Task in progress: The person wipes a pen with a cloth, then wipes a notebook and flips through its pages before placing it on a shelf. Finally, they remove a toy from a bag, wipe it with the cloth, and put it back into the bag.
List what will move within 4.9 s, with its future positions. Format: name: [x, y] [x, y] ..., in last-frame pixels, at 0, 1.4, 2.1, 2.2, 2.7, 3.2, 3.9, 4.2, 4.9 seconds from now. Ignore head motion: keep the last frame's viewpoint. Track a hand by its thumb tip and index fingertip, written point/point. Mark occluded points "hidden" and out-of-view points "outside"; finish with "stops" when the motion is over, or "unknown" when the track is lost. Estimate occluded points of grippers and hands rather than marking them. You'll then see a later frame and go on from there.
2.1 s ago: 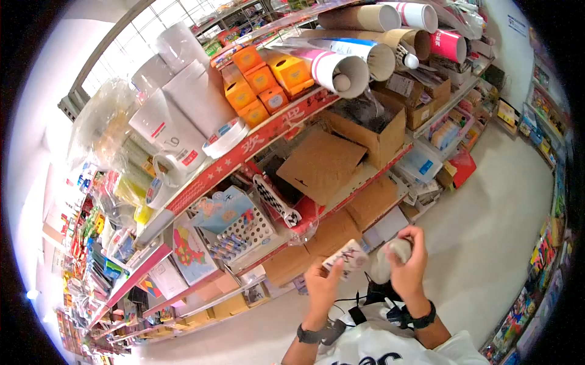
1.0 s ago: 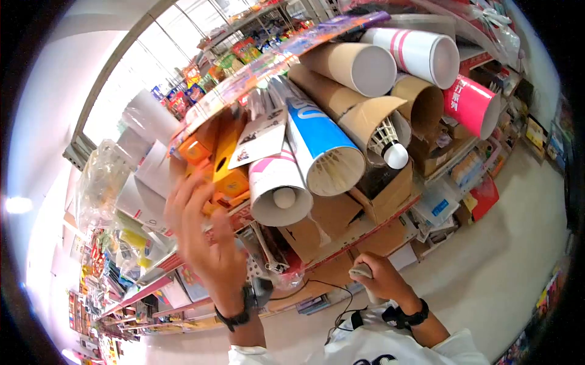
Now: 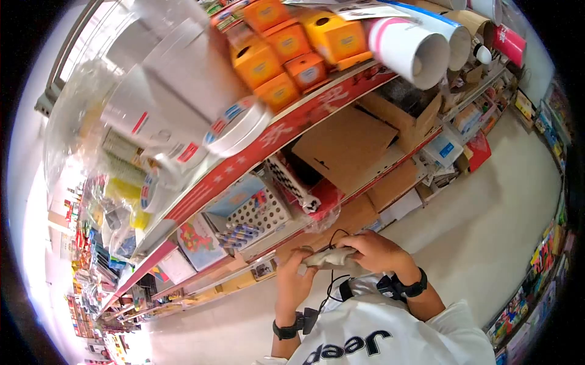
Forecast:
grey-beige cloth: [331, 258] [318, 309] [348, 246] [375, 240] [322, 258] [351, 245] [360, 242] [335, 237] [332, 240]
white tape roll: [232, 123] [239, 123] [201, 167] [284, 233] [320, 248] [343, 258] [340, 247] [327, 259] [338, 257]
left hand: [316, 267]/[311, 255] [213, 190]/[193, 172] [169, 265]/[184, 245] [294, 287]/[277, 278] [285, 244]/[331, 229] [339, 278]/[346, 254] [331, 262]/[343, 254] [329, 252]/[339, 252] [329, 255]/[339, 257]
right hand: [349, 257]/[340, 246] [321, 316]/[325, 309] [349, 263]/[360, 234] [366, 275]/[387, 240] [342, 270]/[323, 247] [363, 236]/[355, 227] [360, 239]/[355, 225] [351, 252]/[338, 235] [336, 261]/[326, 242]

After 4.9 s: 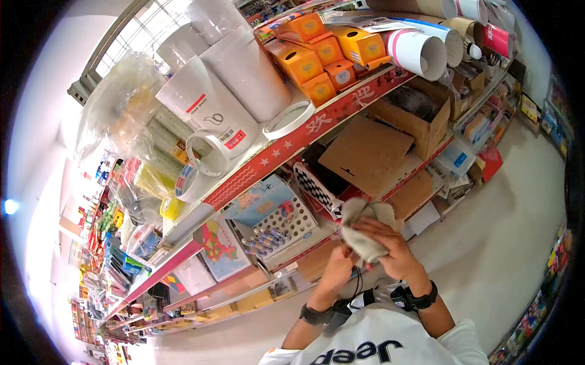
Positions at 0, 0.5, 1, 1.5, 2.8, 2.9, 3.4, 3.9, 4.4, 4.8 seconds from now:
grey-beige cloth: [366, 228] [373, 239] [372, 243] [367, 245] [381, 239] [380, 238] [375, 244] stops
white tape roll: [368, 254] [375, 253] [374, 265] [369, 267] [360, 243] [351, 235] [285, 95] [298, 108] [292, 107] [281, 111]
left hand: [362, 246]/[371, 250] [376, 265]/[382, 258] [381, 269]/[385, 261] [374, 267]/[379, 261] [363, 275]/[372, 266] [355, 264]/[360, 249] [282, 109]/[281, 103] [297, 114]/[289, 110] [292, 112]/[284, 112] [260, 153]/[250, 153]
right hand: [370, 250]/[360, 230] [380, 246]/[374, 234] [376, 247]/[373, 234] [368, 245]/[367, 239] [386, 225]/[381, 228] [387, 223]/[381, 228] [378, 234]/[376, 241] [376, 239]/[371, 234] [376, 240]/[373, 240] [384, 230]/[382, 227]

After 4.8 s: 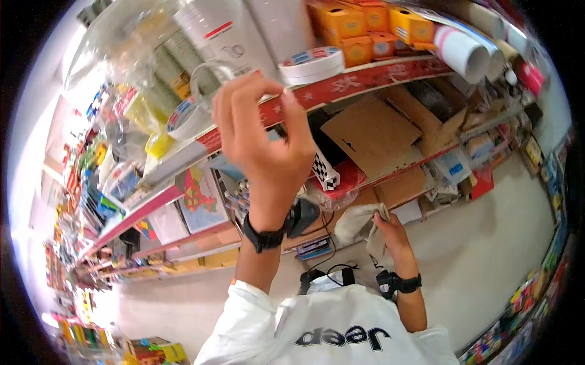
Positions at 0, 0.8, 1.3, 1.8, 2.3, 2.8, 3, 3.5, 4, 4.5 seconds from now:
grey-beige cloth: [362, 225] [357, 230] [355, 232] [356, 232] [350, 231] [344, 233] [345, 234] [326, 259] [300, 258] [261, 272]
thin white tape roll: [216, 80] [226, 6] outside outside outside hidden hidden hidden hidden hidden
left hand: [288, 92]/[277, 88] [187, 47]/[189, 14] outside [192, 3]/outside outside outside [144, 30]/[137, 8] [325, 263]/[321, 250] [293, 265]/[295, 256] [243, 249]/[242, 237]
right hand: [376, 213]/[373, 210] [368, 216]/[364, 220] [364, 219]/[361, 220] [363, 219]/[359, 224] [360, 219]/[357, 225] [350, 219]/[347, 221] [352, 223]/[347, 225] [335, 264]/[329, 257] [304, 267]/[303, 259] [267, 281]/[273, 278]

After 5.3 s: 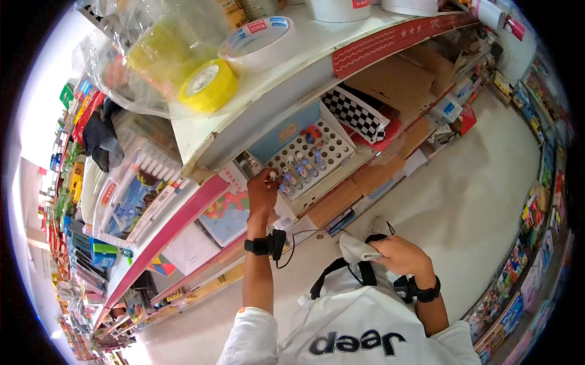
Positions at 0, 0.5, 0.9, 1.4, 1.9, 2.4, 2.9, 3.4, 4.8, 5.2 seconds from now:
grey-beige cloth: [357, 249] [361, 245] [394, 244] [451, 223] [473, 216] [476, 219] [473, 222] [477, 222] [474, 206] [481, 200]
white multicolor pen: [272, 177] [316, 204] [358, 222] [435, 206] [462, 199] [462, 207] [459, 209] [462, 215] [429, 196] [424, 188]
white pen cap with clip: hidden hidden [366, 218] [444, 202] [471, 197] [471, 201] [468, 203] [467, 206] [460, 184] [462, 183]
left hand: [278, 180]/[276, 171] [320, 214]/[318, 191] [362, 228]/[357, 211] [432, 215]/[433, 198] [454, 208]/[459, 193] [456, 217]/[455, 201] [460, 216]/[458, 207] [457, 217]/[457, 225] [440, 198]/[428, 199] [441, 197]/[427, 182]
right hand: [372, 260]/[371, 255] [383, 248]/[368, 237] [384, 235]/[382, 227] [445, 203]/[445, 207] [467, 205]/[466, 197] [469, 210]/[469, 203] [466, 215]/[466, 203] [472, 209]/[471, 206] [465, 183]/[459, 174] [469, 182]/[463, 171]

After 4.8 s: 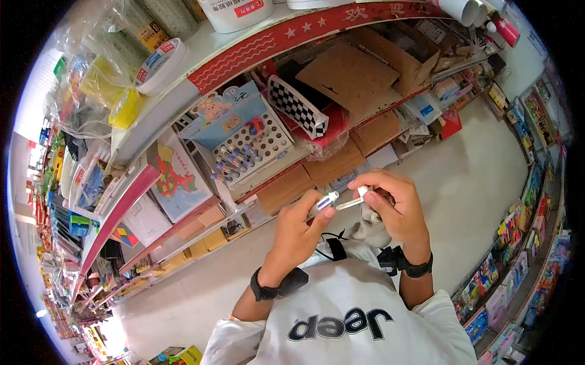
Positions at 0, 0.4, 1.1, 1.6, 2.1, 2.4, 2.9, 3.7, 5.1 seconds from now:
grey-beige cloth: [372, 224] [376, 220] [351, 220] [358, 231] [356, 240] [371, 242] [365, 244] [394, 230] [378, 231]
white multicolor pen: [324, 203] [312, 194] [318, 195] [321, 200] [334, 201] [330, 207] [334, 220] [301, 228] [289, 249]
white pen cap with clip: [357, 196] [352, 196] [338, 179] [332, 179] [337, 176] [343, 183] [340, 206] [333, 245] [356, 230]
left hand: [333, 208]/[325, 205] [331, 207]/[320, 188] [331, 192]/[329, 171] [319, 189]/[324, 169] [326, 193]/[330, 169] [332, 198]/[333, 175] [347, 216]/[355, 207] [340, 245]/[343, 235] [340, 235]/[335, 218]
right hand: [365, 196]/[357, 186] [362, 197]/[357, 184] [345, 213]/[354, 186] [351, 210]/[364, 206] [342, 218]/[357, 217] [359, 223]/[370, 220] [350, 231]/[368, 221] [373, 236]/[384, 211] [356, 234]/[364, 216]

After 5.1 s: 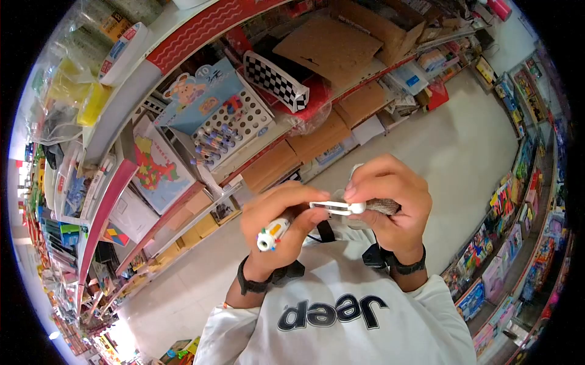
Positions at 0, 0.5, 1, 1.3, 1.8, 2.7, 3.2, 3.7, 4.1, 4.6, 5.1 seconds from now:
grey-beige cloth: [370, 208] [367, 219] [355, 224] [348, 226] [288, 234] [209, 239] [196, 230] [214, 233] [212, 232] [212, 234] [218, 236]
white multicolor pen: [272, 235] [264, 211] [283, 244] [273, 229] [251, 231] [196, 219] [190, 228] [202, 227] [201, 226] [202, 232] [208, 234]
white pen cap with clip: [346, 208] [331, 205] [347, 203] [337, 201] [272, 216] [196, 226] [194, 218] [208, 222] [209, 221] [210, 227] [215, 229]
left hand: [328, 214]/[321, 196] [313, 208]/[313, 201] [315, 203]/[318, 203] [309, 205]/[312, 203] [246, 230]/[252, 219] [200, 229]/[191, 220] [199, 237]/[194, 223] [218, 240]/[207, 227] [223, 231]/[204, 224] [223, 236]/[199, 231] [209, 235]/[202, 235]
right hand: [345, 212]/[353, 192] [348, 235]/[364, 197] [343, 220]/[344, 190] [337, 214]/[337, 190] [280, 216]/[277, 204] [202, 225]/[192, 215] [189, 222]/[184, 212] [205, 224]/[202, 215] [205, 223]/[199, 212] [207, 230]/[200, 221] [210, 234]/[208, 225]

